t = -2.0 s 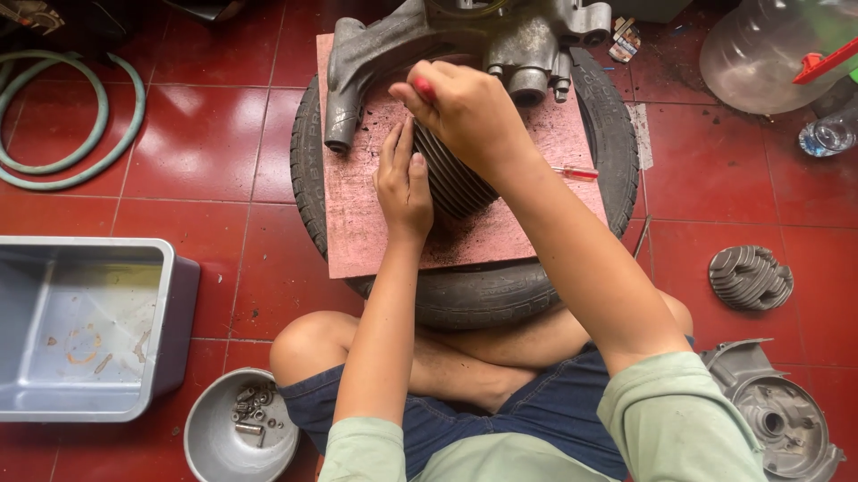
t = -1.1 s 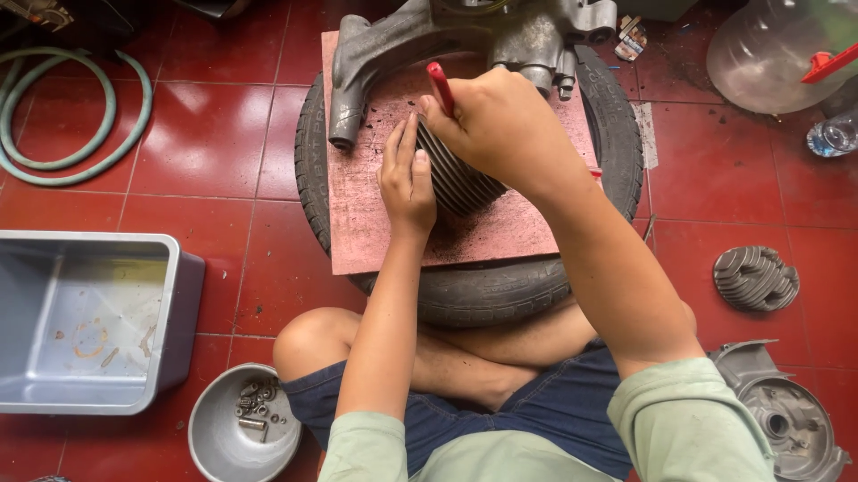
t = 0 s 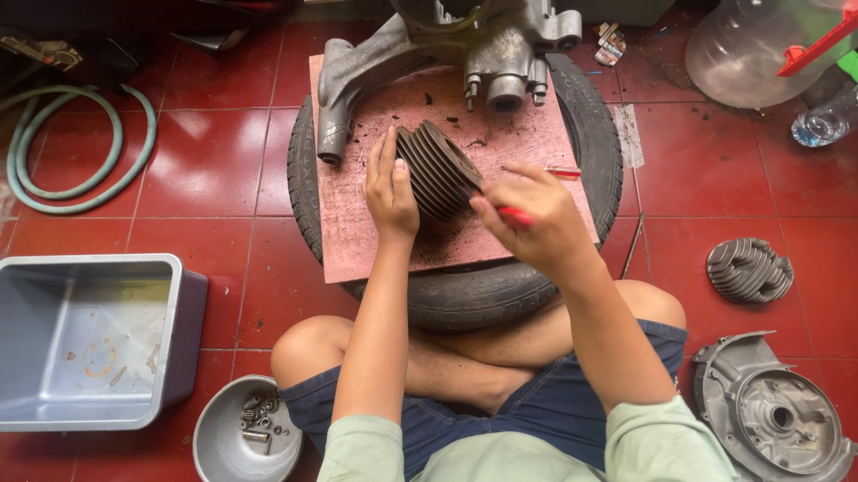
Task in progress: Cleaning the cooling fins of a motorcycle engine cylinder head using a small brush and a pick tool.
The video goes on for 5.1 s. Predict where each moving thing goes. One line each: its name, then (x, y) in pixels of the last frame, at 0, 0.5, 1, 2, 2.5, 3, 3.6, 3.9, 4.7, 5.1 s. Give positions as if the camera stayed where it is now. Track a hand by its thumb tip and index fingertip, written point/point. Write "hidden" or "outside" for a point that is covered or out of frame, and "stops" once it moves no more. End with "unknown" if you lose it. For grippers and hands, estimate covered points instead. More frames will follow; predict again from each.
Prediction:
dark finned engine cylinder: (438, 170) (441, 170) (440, 168) (435, 180) (434, 187) (433, 186) (427, 170) (432, 170) (441, 163) (442, 162)
small red-handled brush: (499, 210) (501, 240) (499, 242) (410, 122) (396, 144) (402, 129) (452, 171) (483, 190) (481, 256) (482, 251)
right hand: (474, 199)/(487, 208) (485, 245)/(486, 241) (489, 246)/(488, 244) (378, 115)/(402, 113) (386, 147)/(410, 157) (383, 130)/(407, 136) (428, 167)/(445, 180) (467, 200)/(470, 198) (473, 281)/(467, 259) (475, 270)/(472, 254)

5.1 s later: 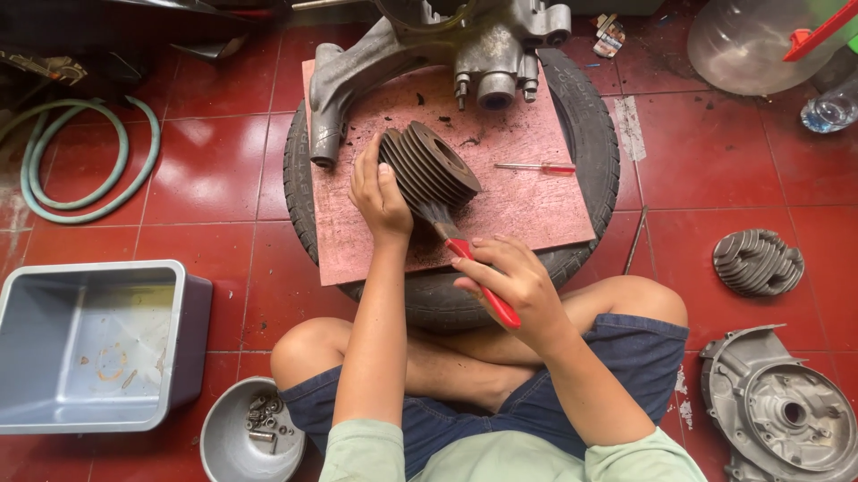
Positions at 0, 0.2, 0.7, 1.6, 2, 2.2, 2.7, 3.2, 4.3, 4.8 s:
small red-handled brush: (465, 257) (484, 246) (490, 245) (506, 241) (489, 253) (498, 245) (486, 259) (481, 246) (486, 254) (476, 250)
left hand: (385, 164)/(380, 130) (388, 170)/(377, 137) (395, 172)/(376, 146) (412, 162)/(402, 133) (407, 159)/(401, 129) (407, 159)/(404, 131) (403, 157)/(403, 128) (411, 176)/(411, 141) (413, 186)/(413, 147) (414, 186)/(413, 149)
right hand: (459, 276)/(456, 260) (475, 262)/(472, 252) (484, 255)/(475, 247) (502, 242)/(494, 242) (477, 261)/(474, 253) (489, 251)/(486, 247) (479, 265)/(472, 259) (473, 256)/(470, 245) (478, 254)/(472, 246) (465, 252)/(461, 243)

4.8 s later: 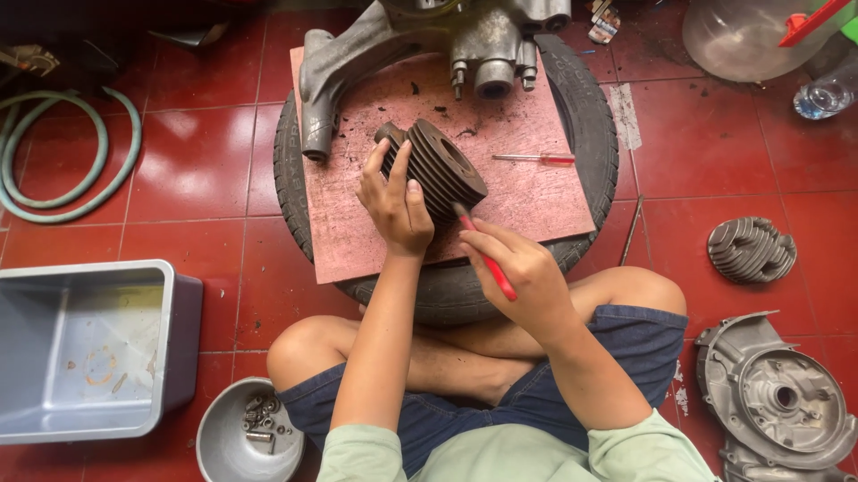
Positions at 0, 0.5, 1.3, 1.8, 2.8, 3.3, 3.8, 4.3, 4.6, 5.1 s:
dark finned engine cylinder: (437, 167) (436, 163) (432, 162) (425, 163) (423, 181) (416, 184) (409, 180) (409, 180) (413, 177) (415, 185)
small red-handled brush: (481, 246) (456, 227) (447, 213) (444, 187) (392, 138) (372, 127) (346, 116) (361, 114) (360, 101) (355, 129)
left hand: (414, 179)/(412, 140) (410, 177)/(410, 139) (414, 179)/(412, 140) (412, 179)/(400, 138) (409, 178)/(370, 142) (418, 185)/(366, 150) (435, 180)/(359, 154) (429, 177)/(361, 153) (430, 177)/(365, 150) (441, 188)/(375, 154)
right hand: (470, 249)/(465, 239) (447, 231)/(442, 225) (435, 213)/(437, 211) (426, 188)/(436, 192) (384, 141)/(409, 146) (368, 138)/(383, 137) (342, 121)/(355, 114) (346, 122)/(358, 113) (353, 103)/(365, 94) (345, 137)/(364, 130)

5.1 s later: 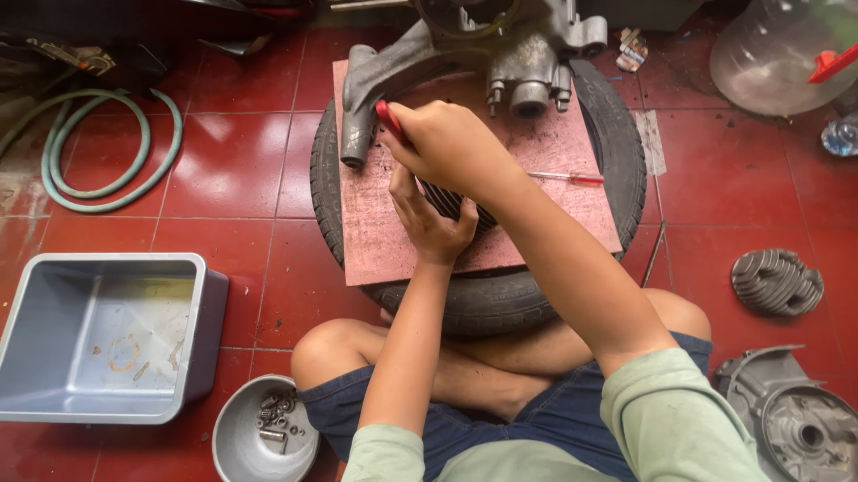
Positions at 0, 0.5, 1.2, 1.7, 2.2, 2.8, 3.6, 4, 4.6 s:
dark finned engine cylinder: (448, 190) (449, 190) (457, 178) (465, 175) (467, 176) (466, 164) (465, 161) (459, 167) (458, 195)
small red-handled brush: (398, 133) (407, 133) (505, 199) (544, 227) (548, 231) (533, 253) (521, 260) (538, 242) (555, 211)
left hand: (473, 194)/(412, 158) (474, 193)/(411, 156) (462, 183)/(420, 144) (455, 177)/(429, 144) (454, 175)/(429, 144) (454, 144)/(440, 117) (464, 141)/(452, 114) (484, 149)/(443, 126) (458, 209)/(433, 161)
right hand: (388, 139)/(406, 134) (401, 144)/(419, 138) (498, 207)/(502, 208) (530, 225)/(527, 223) (529, 227)/(528, 224) (523, 248)/(523, 247) (515, 262)/(509, 259) (527, 241)/(527, 238) (542, 206)/(535, 195)

